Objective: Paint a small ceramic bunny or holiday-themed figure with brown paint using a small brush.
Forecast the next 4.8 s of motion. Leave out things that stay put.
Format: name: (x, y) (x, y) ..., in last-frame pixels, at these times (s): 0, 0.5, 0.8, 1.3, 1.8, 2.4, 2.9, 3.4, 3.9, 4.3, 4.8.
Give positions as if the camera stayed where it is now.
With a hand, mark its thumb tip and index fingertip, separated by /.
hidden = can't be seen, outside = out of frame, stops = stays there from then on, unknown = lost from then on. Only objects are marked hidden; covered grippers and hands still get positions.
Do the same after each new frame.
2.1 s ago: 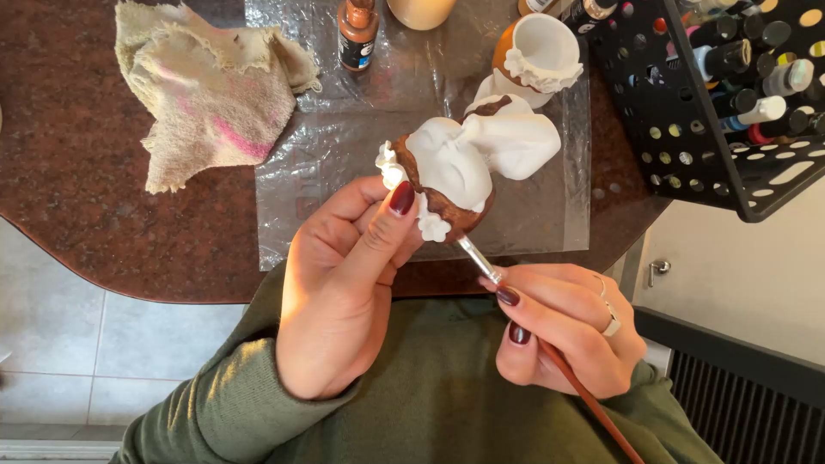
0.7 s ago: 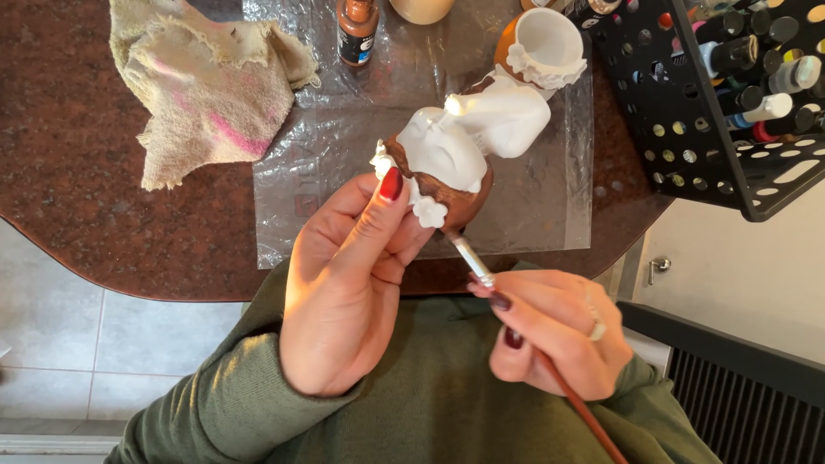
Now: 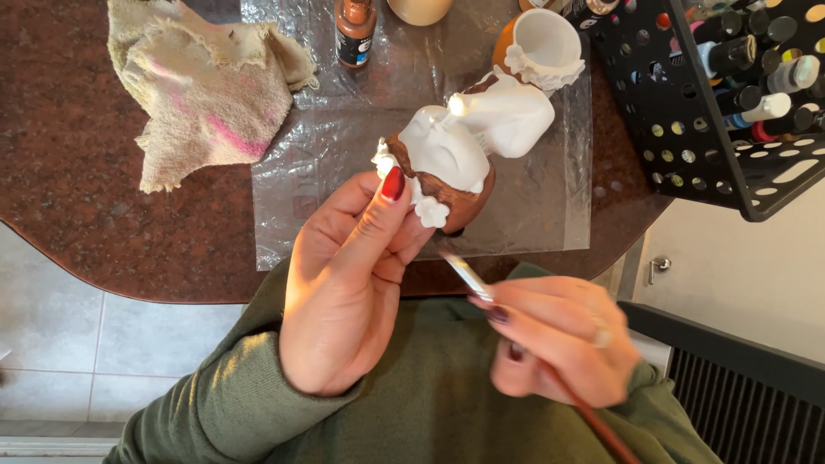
white ceramic figurine with brown braided hair and flower crown: (459, 148) (372, 175) (380, 190) (400, 202) (413, 219) (408, 216) (409, 217) (417, 227) (413, 233) stops
small paintbrush with reddish-brown handle: (539, 358) (600, 257) (559, 260) (643, 273) (521, 346) (508, 349) (511, 348) (575, 352) (514, 352) (516, 351) (509, 352)
left hand: (387, 192)/(410, 179) (303, 218)/(339, 178) (325, 235)/(339, 214) (348, 241)/(363, 212) (378, 262)/(391, 224) (377, 259)/(391, 222) (379, 260)/(394, 224) (380, 262)/(397, 233) (383, 265)/(401, 240) stops
right hand: (511, 321)/(511, 308) (533, 238)/(526, 236) (495, 237)/(491, 233) (585, 255)/(586, 246) (489, 307)/(490, 319) (476, 315)/(484, 328) (474, 318)/(484, 327) (537, 320)/(564, 312) (482, 315)/(497, 314) (481, 309)/(487, 305) (473, 311)/(480, 306)

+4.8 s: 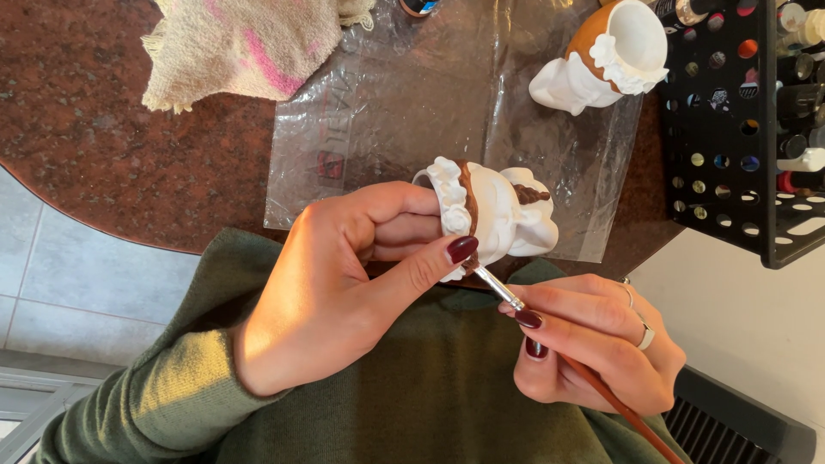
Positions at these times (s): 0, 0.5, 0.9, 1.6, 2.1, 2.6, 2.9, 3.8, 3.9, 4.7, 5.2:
white ceramic figurine with brown braided hair and flower crown: (489, 215) (487, 213) (487, 209) (485, 209) (486, 205) (487, 201) (486, 200) (389, 110) (397, 123) (411, 180) (407, 184)
small paintbrush with reddish-brown handle: (576, 366) (565, 363) (561, 364) (551, 362) (548, 366) (553, 363) (565, 378) (653, 358) (657, 370) (668, 407) (680, 407)
left hand: (455, 247)/(472, 221) (453, 245)/(467, 217) (453, 244)/(466, 216) (449, 237)/(465, 210) (446, 229)/(461, 208) (441, 219)/(458, 208) (439, 222)/(458, 205) (397, 244)/(332, 143) (410, 254)/(331, 133) (422, 283)/(424, 204) (415, 301)/(417, 219)
right hand: (536, 314)/(548, 311) (530, 311)/(541, 307) (526, 313)/(538, 312) (521, 313)/(532, 307) (517, 321)/(527, 314) (524, 316)/(533, 307) (525, 336)/(529, 328) (605, 315)/(627, 303) (599, 316)/(626, 309) (600, 369)/(652, 371) (611, 373)/(660, 372)

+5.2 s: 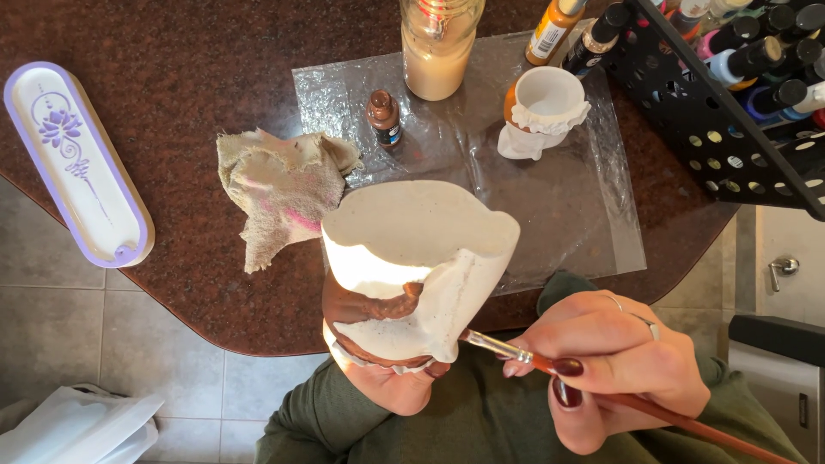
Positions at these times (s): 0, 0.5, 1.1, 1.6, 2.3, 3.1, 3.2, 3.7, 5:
white ceramic figurine with brown braided hair and flower crown: (410, 273) (410, 281) (414, 269) (416, 261) (410, 255) (412, 249) stops
small paintbrush with reddish-brown handle: (624, 398) (635, 398) (653, 372) (643, 384) (598, 379) (593, 375) (586, 379) (583, 376) (592, 379)
left hand: (445, 360)/(429, 295) (447, 356)/(419, 295) (439, 369)/(402, 268) (420, 370)/(392, 267) (411, 364)/(365, 267) (410, 359)/(369, 267) (411, 359)/(372, 268) (424, 352)/(391, 272) (416, 358)/(363, 264)
right hand: (557, 381)/(590, 370) (563, 378)/(596, 367) (577, 351)/(608, 335) (571, 361)/(604, 344) (554, 357)/(595, 345) (556, 354)/(598, 341) (550, 356)/(592, 345) (547, 353)/(584, 344) (557, 363)/(592, 352)

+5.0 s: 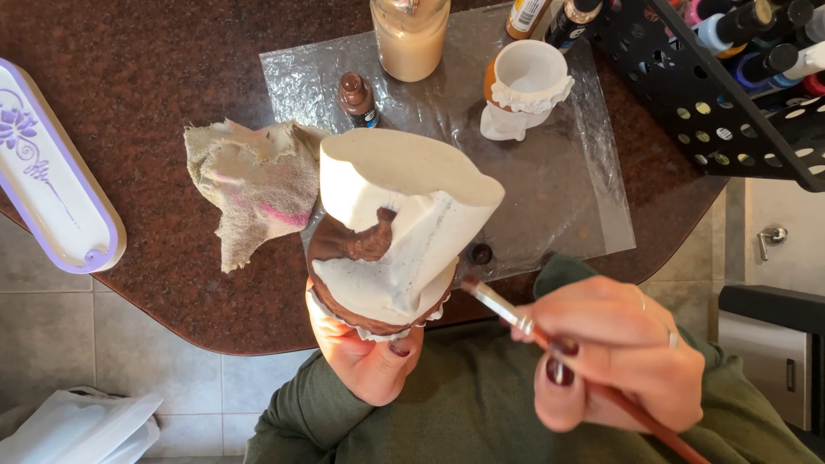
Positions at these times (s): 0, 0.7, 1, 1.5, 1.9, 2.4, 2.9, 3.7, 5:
white ceramic figurine with brown braided hair and flower crown: (396, 232) (397, 237) (391, 218) (391, 215) (394, 228) (361, 218) (383, 212) (405, 211) (455, 225)
small paintbrush with reddish-brown handle: (583, 374) (586, 377) (600, 367) (591, 378) (582, 380) (671, 273) (595, 274) (688, 277) (623, 229)
left hand: (402, 350)/(345, 253) (397, 353)/(348, 259) (376, 335)/(350, 210) (377, 331)/(346, 205) (399, 341)/(343, 252) (362, 319)/(319, 232) (380, 289)/(359, 251) (419, 300)/(383, 265) (434, 301)/(421, 249)
right hand: (546, 357)/(583, 345) (543, 353)/(585, 339) (566, 338)/(596, 315) (550, 343)/(562, 328) (540, 334)/(547, 319) (597, 257)/(600, 246) (535, 269)/(529, 263) (660, 278)/(659, 258) (532, 203)/(569, 190)

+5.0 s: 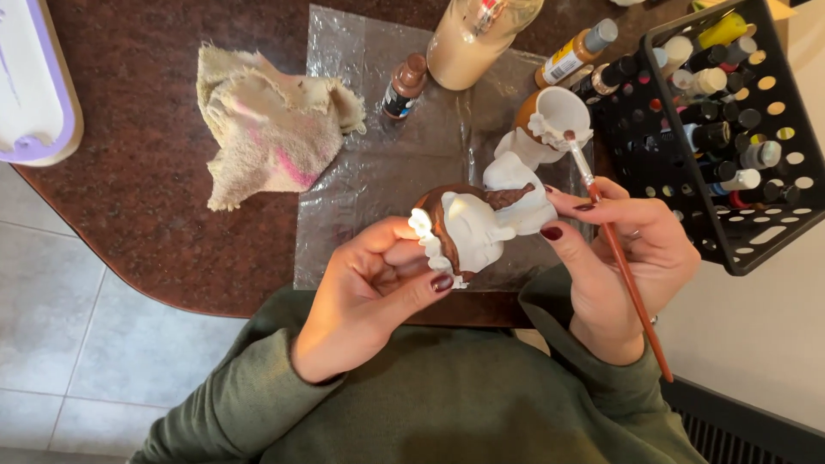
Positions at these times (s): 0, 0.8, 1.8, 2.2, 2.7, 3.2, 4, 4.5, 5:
white ceramic figurine with brown braided hair and flower crown: (480, 222) (515, 289) (512, 318) (513, 320) (513, 321) (511, 320) (511, 322) (505, 318) (507, 314)
small paintbrush with reddish-brown handle: (620, 255) (662, 214) (638, 231) (631, 241) (625, 234) (624, 253) (622, 247) (625, 306) (627, 264)
left hand: (438, 286)/(441, 234) (464, 340)/(477, 299) (461, 366)/(480, 325) (463, 367)/(480, 331) (461, 369)/(478, 328) (462, 368)/(477, 329) (461, 370)/(477, 332) (460, 366)/(476, 325) (462, 364)/(477, 325)
right hand: (549, 220)/(584, 217) (616, 249)/(585, 248) (566, 285)/(553, 274) (563, 283)/(551, 273) (551, 268)/(544, 263) (555, 281)/(548, 272) (552, 276)/(545, 270) (565, 322)/(553, 311) (572, 281)/(571, 274)

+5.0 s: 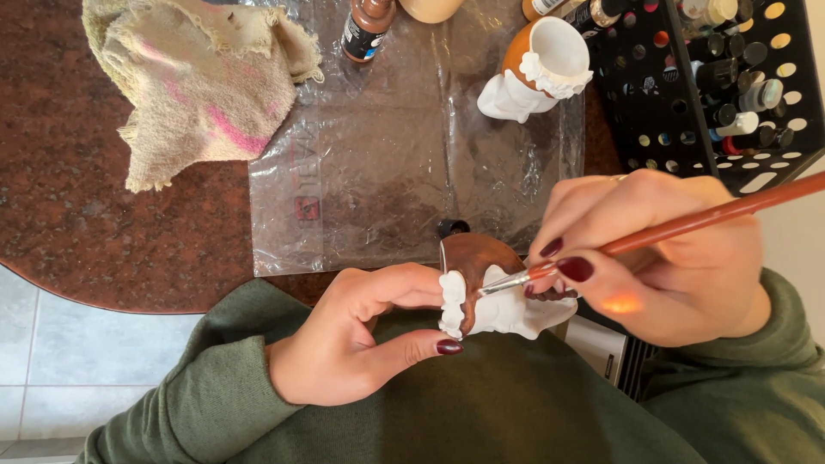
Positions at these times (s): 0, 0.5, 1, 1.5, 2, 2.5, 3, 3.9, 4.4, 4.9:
white ceramic figurine with brown braided hair and flower crown: (498, 289) (500, 288) (502, 290) (500, 290) (503, 296) (518, 322) stops
small paintbrush with reddish-brown handle: (650, 236) (651, 228) (659, 203) (652, 175) (653, 122) (609, 125) (706, 237) (696, 256) (697, 270) (699, 276)
left hand: (449, 345)/(465, 303) (448, 344)/(465, 301) (445, 346)/(463, 302) (445, 347)/(462, 299) (441, 348)/(459, 306) (446, 370)/(466, 329) (444, 375)/(463, 334) (443, 373)/(463, 326) stops
right hand: (582, 256)/(581, 247) (579, 254)/(581, 247) (606, 224)/(606, 222) (556, 221)/(565, 223) (596, 166)/(594, 172) (567, 193)/(569, 208) (633, 262)/(610, 260) (652, 262)/(627, 263) (655, 271)/(637, 271) (662, 278)/(647, 281)

